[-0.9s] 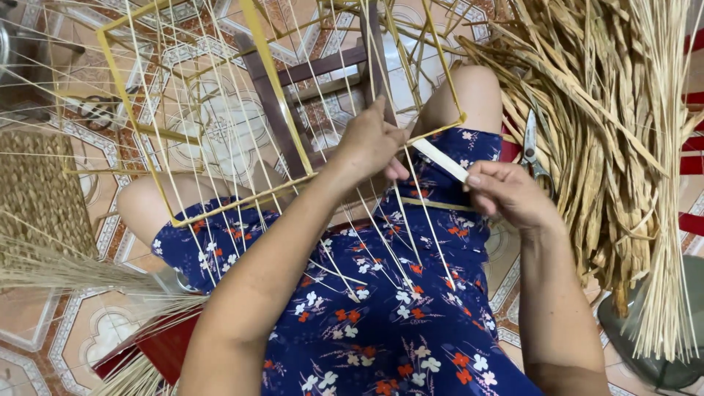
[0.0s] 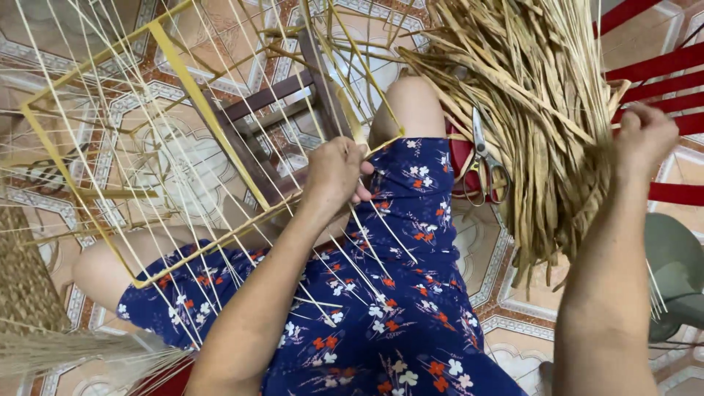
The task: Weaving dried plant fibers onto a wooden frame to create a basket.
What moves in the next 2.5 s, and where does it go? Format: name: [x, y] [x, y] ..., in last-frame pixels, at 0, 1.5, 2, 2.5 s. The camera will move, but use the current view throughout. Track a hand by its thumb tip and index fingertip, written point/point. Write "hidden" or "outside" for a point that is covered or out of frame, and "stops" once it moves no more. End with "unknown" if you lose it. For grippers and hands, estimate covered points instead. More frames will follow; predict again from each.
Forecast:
single thin pale reed: hidden [623, 97] [632, 114] [641, 134]
right hand: [630, 119]/[628, 106] [687, 128]/[677, 129] unknown

